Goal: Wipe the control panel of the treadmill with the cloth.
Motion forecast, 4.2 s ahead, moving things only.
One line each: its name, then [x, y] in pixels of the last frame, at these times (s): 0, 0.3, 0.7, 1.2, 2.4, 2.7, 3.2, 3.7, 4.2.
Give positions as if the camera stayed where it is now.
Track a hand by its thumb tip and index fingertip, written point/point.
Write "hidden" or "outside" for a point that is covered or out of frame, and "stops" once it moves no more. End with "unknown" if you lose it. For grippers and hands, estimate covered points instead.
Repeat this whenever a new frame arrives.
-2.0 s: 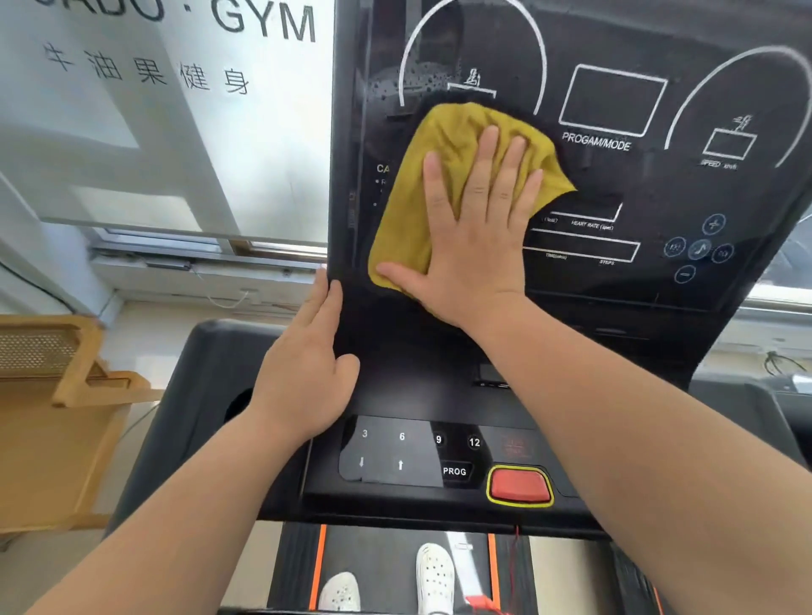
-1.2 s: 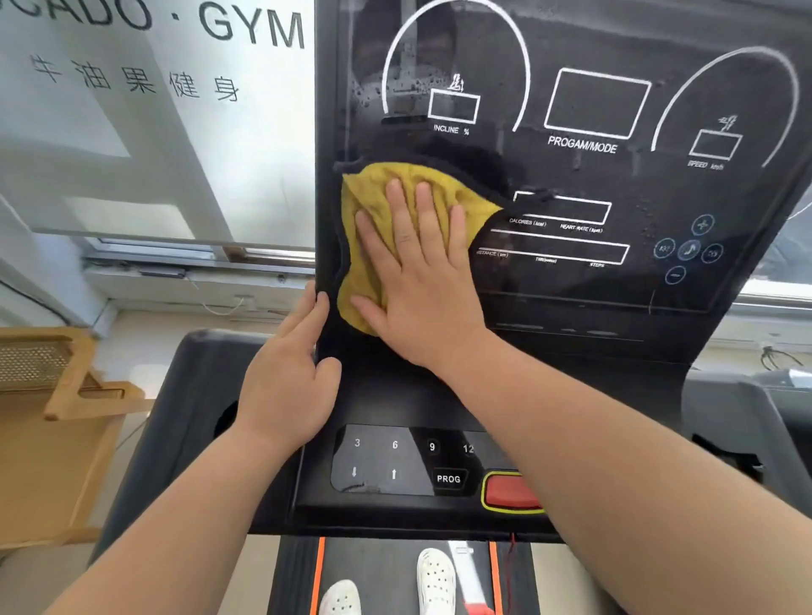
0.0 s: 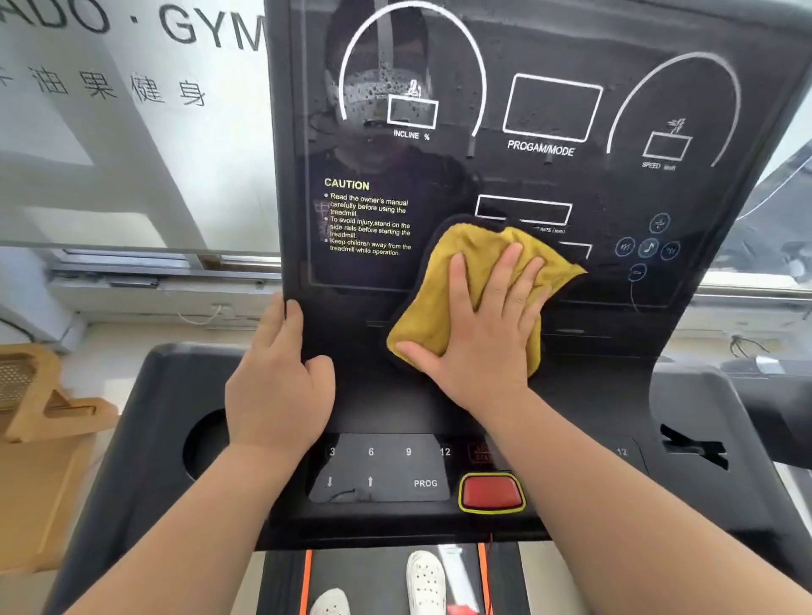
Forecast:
yellow and gray cleaning cloth: [476, 294] [394, 278] [502, 294] [440, 272] [407, 173] [446, 247] [390, 215] [422, 55] [439, 149]
left hand: [309, 360]/[294, 304] [311, 356]/[293, 303] [319, 322]/[288, 251] [313, 321]/[294, 247] [303, 326]/[299, 241] [304, 314]/[298, 240] [296, 299]/[279, 228] [285, 283]/[285, 224] [283, 289]/[288, 227]
right hand: [400, 338]/[462, 251] [349, 356]/[348, 255] [436, 302]/[480, 261] [386, 306]/[363, 258] [332, 202]/[329, 114] [381, 280]/[373, 210] [329, 248]/[308, 172] [320, 109]/outside [369, 209]/[350, 100]

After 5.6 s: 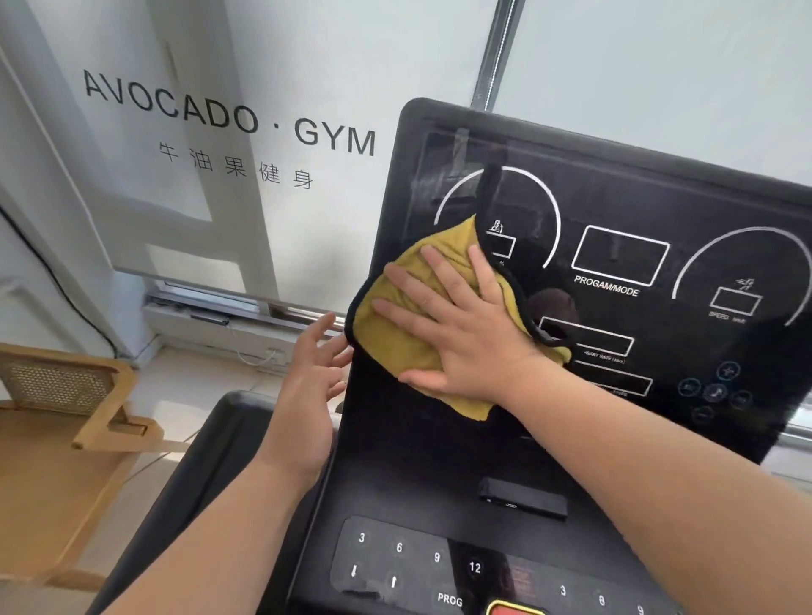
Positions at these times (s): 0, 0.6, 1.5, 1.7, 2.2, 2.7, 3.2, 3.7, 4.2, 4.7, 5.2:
yellow and gray cleaning cloth: [444, 320] [439, 312] [462, 312] [509, 185] [440, 312] [464, 283] [581, 210] [681, 308] [582, 344] [543, 225] [567, 226]
left hand: [334, 376]/[342, 313] [337, 384]/[347, 323] [339, 382]/[350, 323] [337, 387]/[355, 327] [338, 378]/[353, 324] [353, 374]/[366, 319] [410, 361]/[374, 281] [422, 380]/[377, 299] [413, 381]/[376, 300] [406, 380]/[373, 301] [405, 374]/[369, 294]
right hand: [400, 365]/[383, 287] [380, 358]/[376, 272] [404, 367]/[395, 276] [425, 231]/[450, 112] [394, 332]/[375, 276] [401, 296]/[426, 218] [485, 202]/[581, 123] [581, 295]/[672, 230] [508, 354]/[546, 275] [468, 231]/[516, 153] [482, 211]/[566, 139]

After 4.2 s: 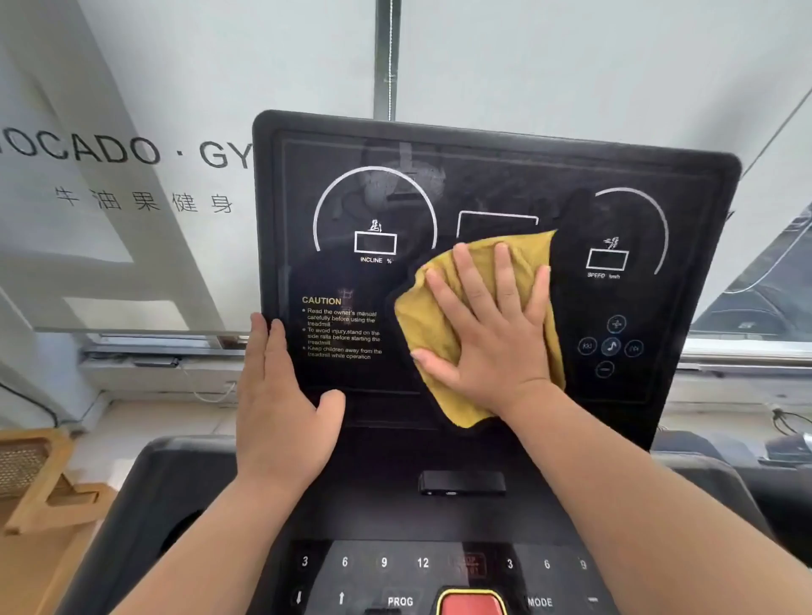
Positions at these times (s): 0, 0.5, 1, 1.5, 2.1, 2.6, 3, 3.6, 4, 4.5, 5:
yellow and gray cleaning cloth: [482, 323] [418, 217] [440, 214] [577, 265] [530, 356] [643, 224] [642, 371] [623, 373] [643, 334] [607, 445] [552, 430]
left hand: [327, 391]/[273, 319] [319, 393]/[269, 320] [317, 386]/[263, 314] [304, 391]/[260, 319] [377, 427]/[356, 339] [447, 419]/[442, 338] [462, 430]/[451, 352] [475, 424]/[452, 349] [440, 426]/[437, 352] [406, 488]/[392, 415] [400, 499]/[383, 421]
right hand: [418, 346]/[437, 264] [348, 235]/[378, 151] [356, 213]/[421, 131] [500, 254]/[572, 192] [466, 365]/[494, 294] [546, 231]/[617, 145] [573, 399]/[582, 325] [554, 394]/[582, 312] [584, 338]/[634, 264] [564, 418]/[615, 373] [488, 430]/[500, 375]

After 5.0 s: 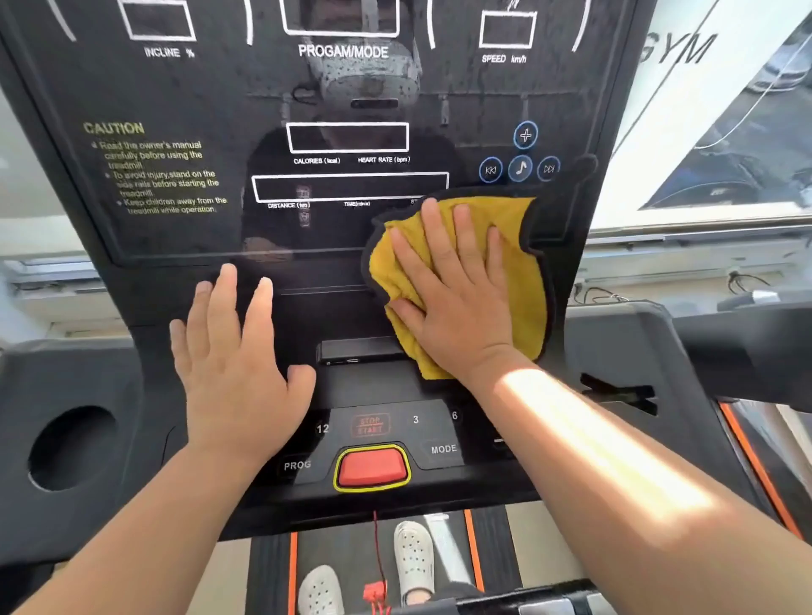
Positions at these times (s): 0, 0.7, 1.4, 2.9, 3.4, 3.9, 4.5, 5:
yellow and gray cleaning cloth: [461, 281] [472, 275] [504, 324] [511, 257] [492, 320] [443, 331] [497, 273] [487, 333]
left hand: [290, 370]/[261, 291] [312, 360]/[278, 277] [337, 357]/[304, 277] [457, 262]/[409, 187] [446, 229]/[462, 225] [441, 203]/[441, 201] [469, 170]/[492, 197] [447, 267]/[453, 210]
right hand: [390, 291]/[397, 224] [399, 305]/[423, 217] [430, 338]/[488, 248] [500, 233]/[525, 167] [486, 278]/[469, 211] [519, 264]/[480, 263] [539, 211]/[524, 178] [509, 248]/[511, 254]

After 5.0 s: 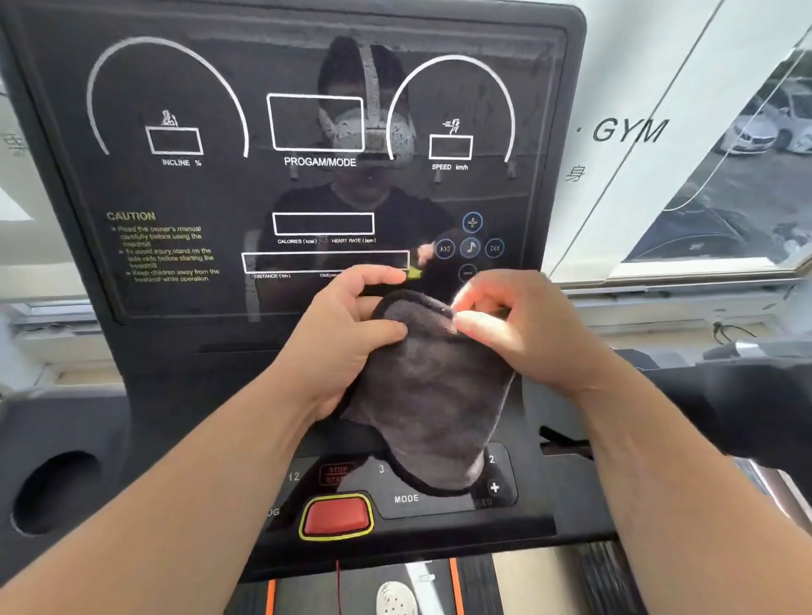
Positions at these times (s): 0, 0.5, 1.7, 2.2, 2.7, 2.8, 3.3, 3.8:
yellow and gray cleaning cloth: [434, 391] [468, 280] [443, 272] [484, 128] [501, 215] [497, 176] [410, 247] [416, 119]
left hand: [403, 331]/[407, 285] [416, 239]/[408, 249] [313, 295]/[271, 239] [301, 310]/[261, 254] [300, 315]/[262, 259] [291, 317]/[253, 260] [275, 328]/[232, 269] [238, 336]/[190, 274]
right hand: [451, 318]/[452, 324] [471, 226]/[475, 197] [344, 282]/[376, 182] [375, 77]/outside [410, 211]/[483, 100] [414, 145]/[514, 30] [316, 266]/[337, 156] [293, 87]/outside

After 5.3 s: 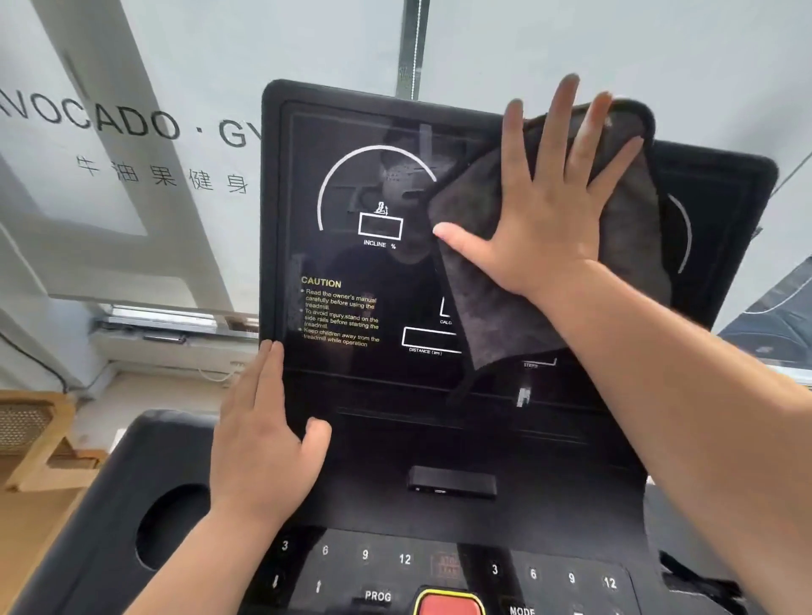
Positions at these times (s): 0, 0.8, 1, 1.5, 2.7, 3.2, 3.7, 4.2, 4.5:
yellow and gray cleaning cloth: [552, 235] [463, 212] [373, 202] [441, 260] [383, 385] [408, 394] [548, 418] [509, 416] [535, 426]
left hand: [312, 423]/[277, 349] [270, 431]/[277, 368] [253, 436]/[255, 404] [251, 430]/[252, 397] [228, 482]/[251, 411] [273, 475]/[262, 396] [379, 493]/[356, 406] [388, 520]/[362, 438] [401, 510]/[366, 436]
right hand: [438, 223]/[519, 99] [358, 187]/[434, 63] [266, 193]/[325, 71] [342, 264]/[385, 146] [306, 420]/[303, 329] [327, 428]/[317, 347] [460, 438]/[459, 364] [430, 435]/[431, 352] [457, 440]/[456, 364]

